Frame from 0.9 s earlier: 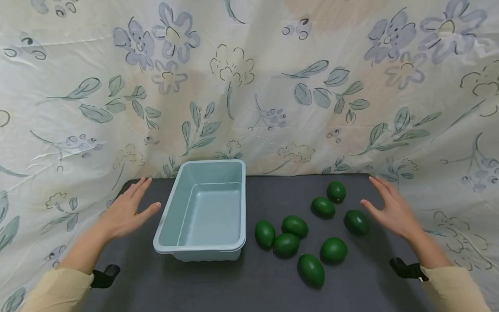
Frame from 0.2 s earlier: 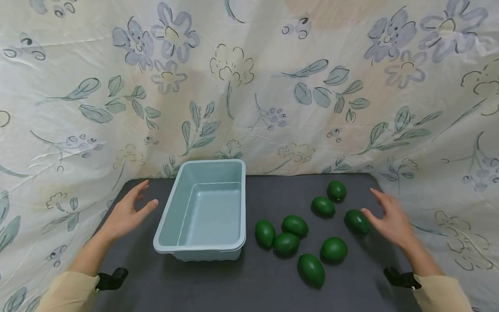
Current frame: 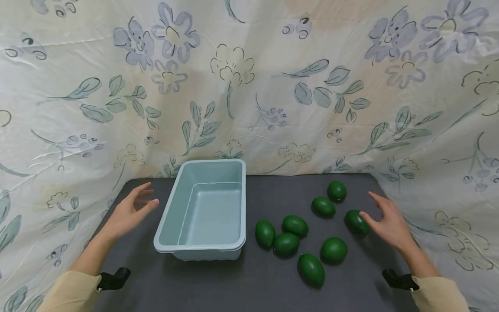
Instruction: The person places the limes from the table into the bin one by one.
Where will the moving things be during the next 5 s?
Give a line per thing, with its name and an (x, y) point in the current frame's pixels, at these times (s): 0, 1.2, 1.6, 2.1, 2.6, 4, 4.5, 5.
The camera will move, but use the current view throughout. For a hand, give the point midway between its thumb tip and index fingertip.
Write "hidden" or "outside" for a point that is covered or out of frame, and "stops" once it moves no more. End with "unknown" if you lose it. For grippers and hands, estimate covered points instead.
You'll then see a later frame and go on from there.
dark green lime: (357, 222) (357, 221) (357, 221) (361, 216) (357, 208) (314, 187) (299, 180) (286, 172)
left hand: (154, 191) (169, 205) stops
right hand: (368, 204) (356, 218) (357, 218) (360, 212) (357, 205) (313, 185) (298, 177) (285, 169)

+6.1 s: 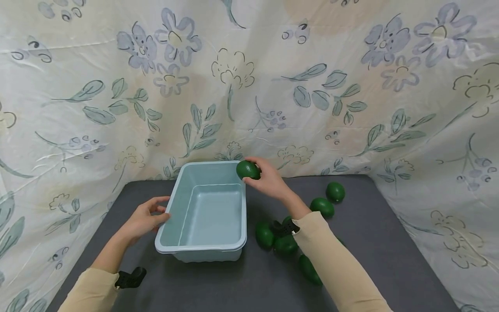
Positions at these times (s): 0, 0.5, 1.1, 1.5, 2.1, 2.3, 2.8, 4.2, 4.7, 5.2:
dark green lime: (248, 171) (232, 172) (215, 178) (210, 182) (222, 207) stops
right hand: (246, 169) (229, 171) (214, 177) (209, 181) (213, 177) (218, 176) (230, 181) (297, 211) (317, 225) (327, 234)

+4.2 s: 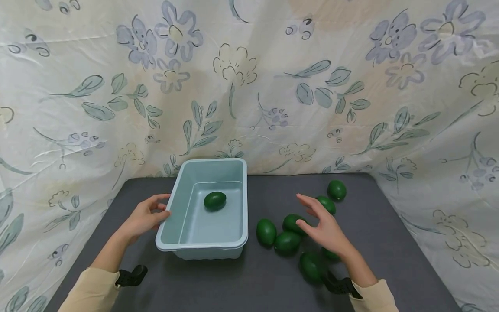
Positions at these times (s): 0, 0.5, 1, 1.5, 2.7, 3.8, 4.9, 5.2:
green lime: (332, 252) (332, 252) (332, 252) (335, 247) (338, 244) (322, 220) (302, 204) (295, 198)
right hand: (299, 210) (319, 224) (328, 233) (332, 240) (334, 236) (318, 215) (298, 197) (291, 192)

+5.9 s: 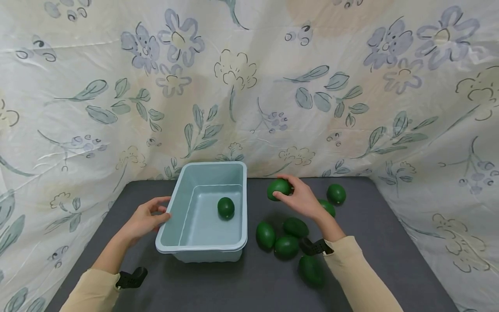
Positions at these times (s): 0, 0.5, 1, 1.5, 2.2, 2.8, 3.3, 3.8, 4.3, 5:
green lime: (279, 190) (268, 187) (250, 182) (235, 183) (217, 187) (212, 189) (229, 240) stops
right hand: (276, 185) (264, 182) (247, 179) (230, 179) (211, 184) (207, 185) (215, 181) (227, 180) (250, 189) (279, 200)

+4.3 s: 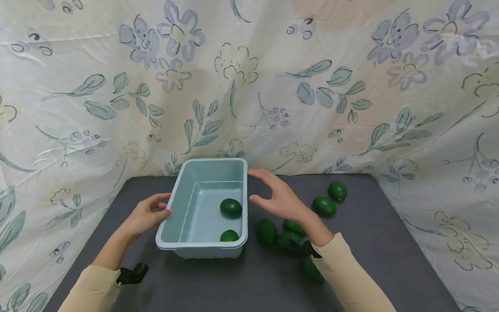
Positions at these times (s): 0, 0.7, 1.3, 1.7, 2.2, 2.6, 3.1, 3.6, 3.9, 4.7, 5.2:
green lime: (293, 226) (293, 226) (293, 226) (293, 226) (294, 224) (295, 223) (299, 216) (294, 205) (289, 199) (270, 186) (257, 181)
right hand: (250, 186) (280, 198) (294, 210) (295, 217) (293, 221) (294, 221) (296, 215) (291, 203) (286, 197) (266, 184) (253, 179)

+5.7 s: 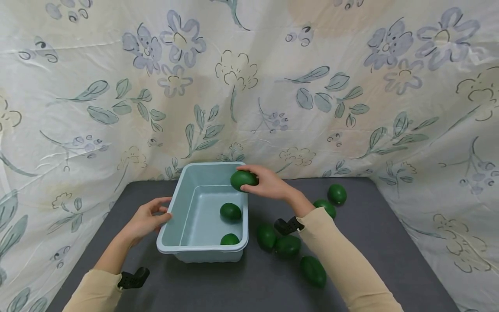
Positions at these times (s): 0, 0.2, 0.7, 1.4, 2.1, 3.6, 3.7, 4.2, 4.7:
green lime: (244, 180) (238, 180) (223, 185) (213, 188) (215, 234) stops
right hand: (240, 179) (234, 179) (219, 182) (209, 186) (213, 183) (272, 204) (275, 207) (290, 224) (302, 240)

